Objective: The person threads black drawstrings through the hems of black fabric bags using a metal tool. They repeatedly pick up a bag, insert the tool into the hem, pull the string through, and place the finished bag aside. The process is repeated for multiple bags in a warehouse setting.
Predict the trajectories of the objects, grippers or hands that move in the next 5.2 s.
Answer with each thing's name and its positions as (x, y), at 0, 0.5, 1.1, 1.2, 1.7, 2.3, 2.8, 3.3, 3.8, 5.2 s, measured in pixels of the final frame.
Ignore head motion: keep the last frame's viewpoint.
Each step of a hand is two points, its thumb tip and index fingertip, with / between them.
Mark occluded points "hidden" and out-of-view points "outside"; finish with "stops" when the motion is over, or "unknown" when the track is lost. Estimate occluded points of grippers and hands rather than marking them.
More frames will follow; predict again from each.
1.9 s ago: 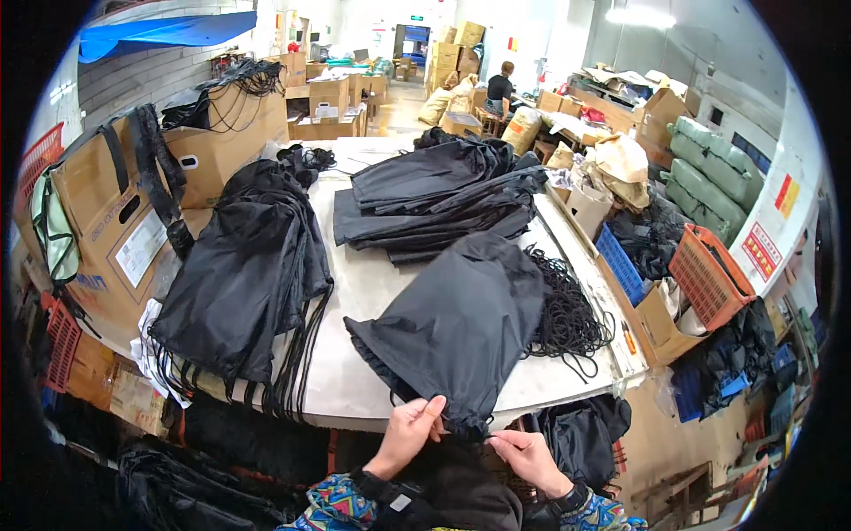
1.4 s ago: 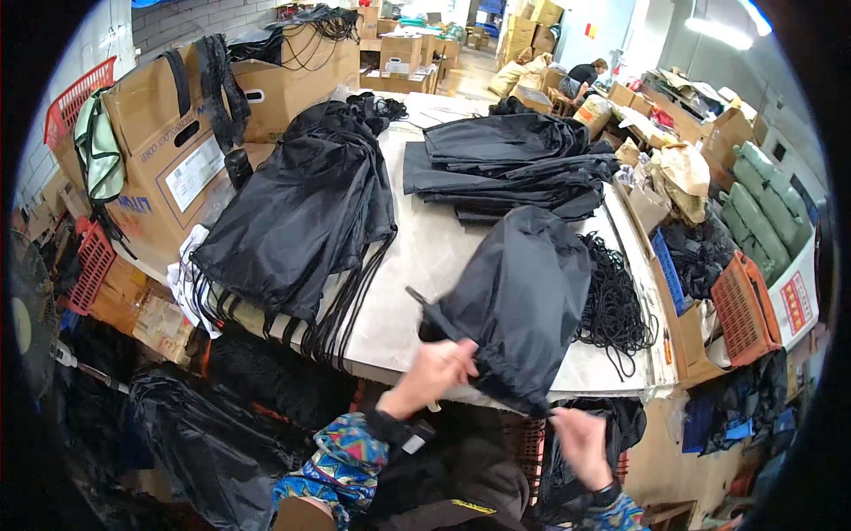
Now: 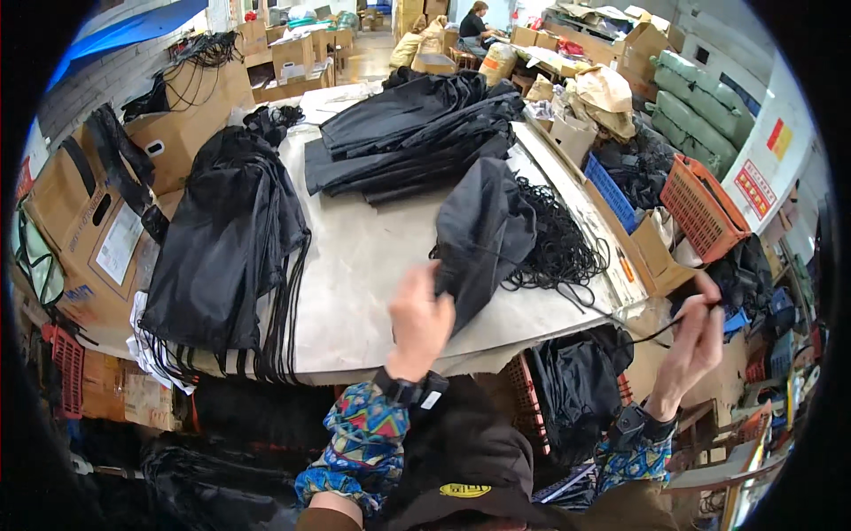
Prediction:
black fabric bag: (479, 242) (357, 267) (408, 279) (411, 283) (186, 239) (200, 232) (192, 219) (197, 252) (212, 252) (212, 252)
metal threading tool: (711, 307) (614, 341) (517, 362) (505, 383) (518, 402) (495, 397) (489, 387) (499, 393) (508, 399) hidden
black drawstring: (638, 337) (325, 390) (322, 365) (317, 352) hidden hidden hidden hidden hidden hidden
left hand: (440, 278)/(429, 268) (288, 321)/(306, 312) (329, 342)/(346, 331) (326, 333)/(337, 323) (123, 299)/(103, 292) (226, 299)/(224, 293) (229, 219)/(219, 211) (250, 237)/(239, 208) (248, 203)/(252, 192) (341, 386)/(350, 368)
right hand: (698, 304)/(693, 282) (686, 318)/(684, 308) (498, 364)/(488, 346) (479, 386)/(466, 368) (490, 396)/(488, 378) (497, 391)/(494, 381) (491, 382)/(490, 372) (493, 378)/(488, 370) (490, 386)/(488, 379) (503, 356)/(488, 322)

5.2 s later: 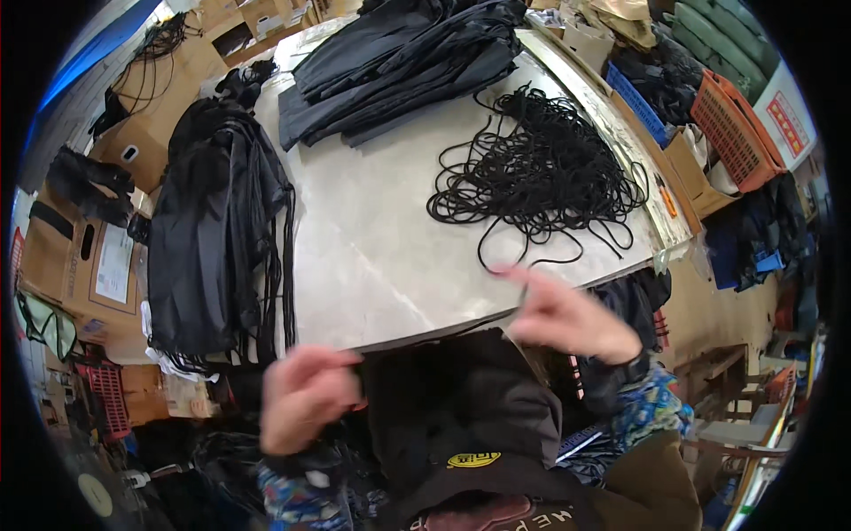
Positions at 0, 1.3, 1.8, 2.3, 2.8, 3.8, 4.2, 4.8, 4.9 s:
black fabric bag: (372, 46) (372, 46) (372, 46) (372, 46) (372, 46) (358, 80) (452, 202) (461, 211) (461, 212)
metal threading tool: hidden (464, 345) (461, 353) (460, 387) (616, 244) (547, 280) (497, 316) (496, 311) (502, 308)
black drawstring: (445, 335) (529, 312) (523, 319) (424, 355) (622, 239) (524, 276) (519, 293) (520, 303) (522, 302)
left hand: (327, 384)/(335, 361) (416, 341)/(429, 339) (425, 347)/(436, 341) (413, 313)/(421, 315) (443, 182)/(445, 182) (381, 162)/(375, 154) (404, 317)/(394, 301) (409, 316)/(412, 311) (392, 304)/(405, 306)
right hand: (521, 328)/(502, 282) (489, 372)/(479, 365) (497, 375)/(480, 361) (499, 394)/(487, 388) (613, 266)/(604, 282) (556, 299)/(547, 309) (515, 332)/(506, 338) (507, 336)/(499, 336) (508, 331)/(504, 329)

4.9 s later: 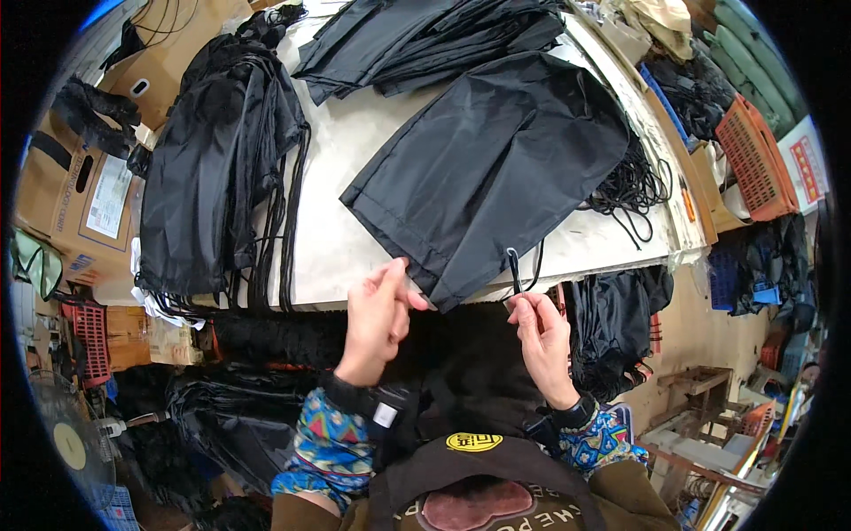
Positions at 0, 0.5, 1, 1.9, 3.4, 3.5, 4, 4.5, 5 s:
black fabric bag: (485, 173) (500, 169) (490, 167) (490, 173) (436, 146) (433, 144) (485, 175) (530, 177) (558, 158)
metal threading tool: (515, 279) (512, 279) (533, 271) (510, 280) (452, 273) (453, 277) (499, 316) (371, 136) (737, 289)
black drawstring: (536, 276) (537, 268) (541, 255) (540, 260) (474, 287) (430, 280) (569, 255) (382, 148) (718, 288)
left hand: (401, 259)/(413, 264) (453, 232)/(481, 234) (414, 219)/(433, 221) (467, 297)/(468, 305) (398, 266)/(410, 283) (354, 246)/(374, 269) (436, 255)/(441, 284) (483, 272)/(487, 269) (469, 259)/(497, 242)
right hand: (518, 303)/(513, 301) (495, 298)/(503, 285) (508, 287)/(512, 291) (500, 299)/(505, 293) (526, 321)/(525, 305) (530, 324)/(530, 309) (514, 334)/(510, 316) (521, 321)/(511, 319) (724, 285)/(709, 243)

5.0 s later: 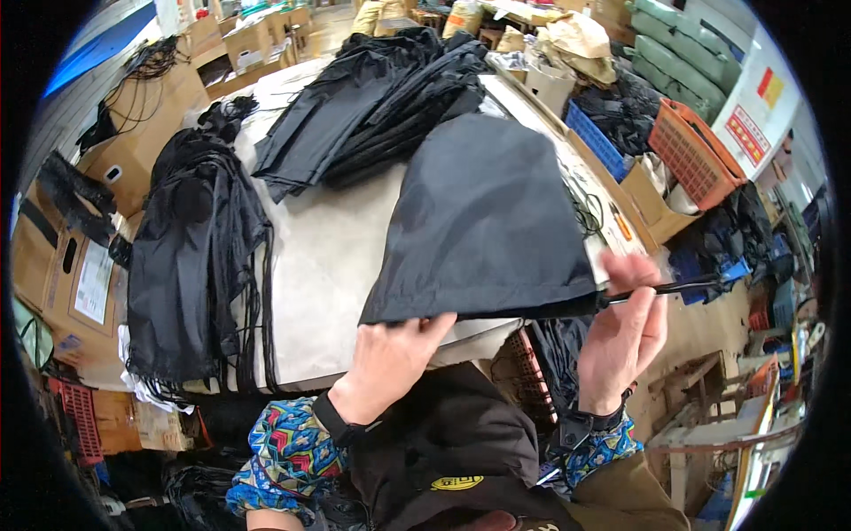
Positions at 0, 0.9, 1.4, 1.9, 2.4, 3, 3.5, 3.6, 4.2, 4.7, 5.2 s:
black fabric bag: (481, 226) (417, 259) (415, 260) (411, 253) (410, 256) (406, 263) (424, 264) (415, 260) (490, 206) (516, 239) (498, 250)
metal threading tool: (658, 289) (475, 341) (473, 335) (469, 368) (461, 366) (473, 372) (479, 376) (484, 371) (471, 257) (687, 277) (556, 280)
black drawstring: (638, 295) (479, 348) (476, 341) (469, 344) (464, 349) (470, 366) (465, 344) (462, 335) (451, 293) (648, 282) (508, 316)
left hand: (420, 325)/(441, 307) (444, 366)/(437, 362) (440, 361)/(448, 366) (427, 339)/(438, 341) (434, 349)/(444, 348) (440, 358)/(451, 365) (451, 359)/(458, 372) (398, 321)/(410, 326) (503, 342)/(498, 315) (446, 297)/(480, 303) (479, 333)/(479, 315)
right hand: (643, 291)/(622, 261) (468, 370)/(469, 364) (471, 362)/(468, 351) (484, 383)/(484, 368) (475, 381)/(474, 364) (491, 385)/(484, 370) (489, 376)/(484, 377) (495, 382)/(488, 385) (484, 294)/(477, 300) (709, 256)/(715, 237) (561, 312)/(540, 294)

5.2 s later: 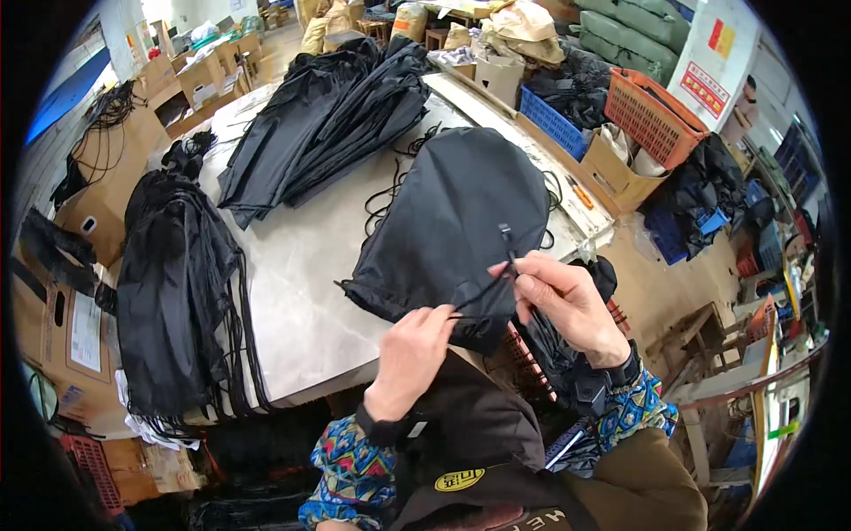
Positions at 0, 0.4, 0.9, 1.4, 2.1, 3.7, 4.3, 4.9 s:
black fabric bag: (455, 232) (455, 232) (455, 232) (455, 232) (406, 244) (374, 250) stops
metal threading tool: (511, 255) (507, 260) (542, 262) (515, 297) (469, 285) (468, 322) (441, 377) (435, 385)
black drawstring: (476, 299) (444, 317) (347, 314) (282, 307) (280, 349) (263, 327) stops
black drawstring: hidden hidden hidden hidden hidden (411, 322) (470, 317) (472, 316)
left hand: (451, 320)/(448, 303) (394, 327)/(396, 328) (351, 325)/(352, 345) (305, 342)/(283, 301) (201, 375)/(192, 362) (276, 425)/(286, 420) (411, 379)/(414, 373) (413, 382)/(417, 378)
right hand: (521, 284)/(498, 271) (525, 295)/(507, 276) (560, 247)/(538, 266) (511, 311)/(515, 289) (488, 294)/(477, 280) (486, 344)/(467, 327) (460, 392)/(442, 388) (457, 397)/(441, 391)

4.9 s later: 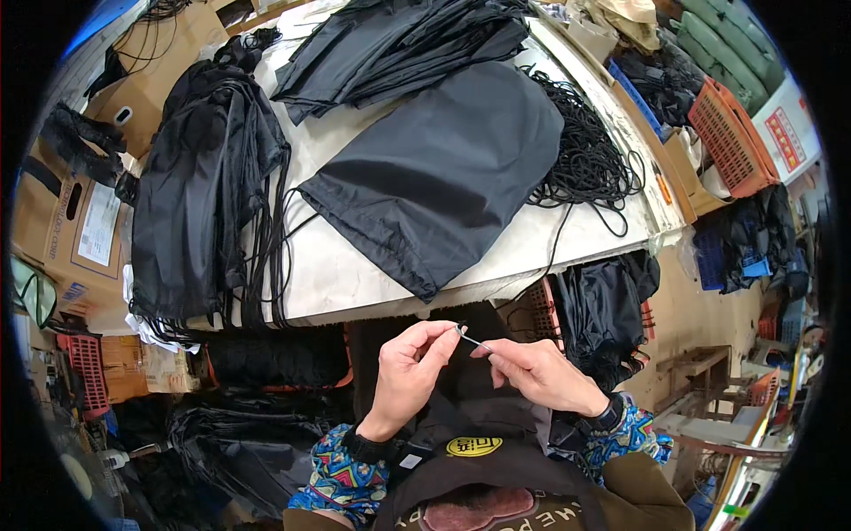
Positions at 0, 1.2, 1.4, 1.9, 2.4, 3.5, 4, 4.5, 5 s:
black fabric bag: (439, 177) (439, 177) (439, 177) (457, 175) (463, 178) (441, 161) (442, 171) (499, 157) (548, 165)
metal threading tool: (476, 342) (581, 296) (526, 290) (481, 268) (487, 272) (509, 271) (549, 288) (334, 124) (728, 211)
black drawstring: (539, 276) (551, 273) (573, 258) (576, 244) (579, 245) (495, 267) (557, 293) (351, 136) (712, 211)
left hand: (455, 333)/(459, 329) (459, 315)/(461, 311) (422, 285)/(424, 288) (456, 271)/(447, 276) (458, 270)/(458, 286) (417, 231)/(419, 259) (430, 232)/(450, 263) (517, 260)/(513, 277) (473, 269)/(480, 257)
right hand: (497, 362)/(480, 350) (565, 337)/(550, 351) (535, 311)/(520, 316) (467, 302)/(483, 287) (489, 294)/(492, 280) (582, 308)/(574, 287) (592, 319)/(589, 306) (541, 289)/(540, 279) (730, 223)/(715, 199)

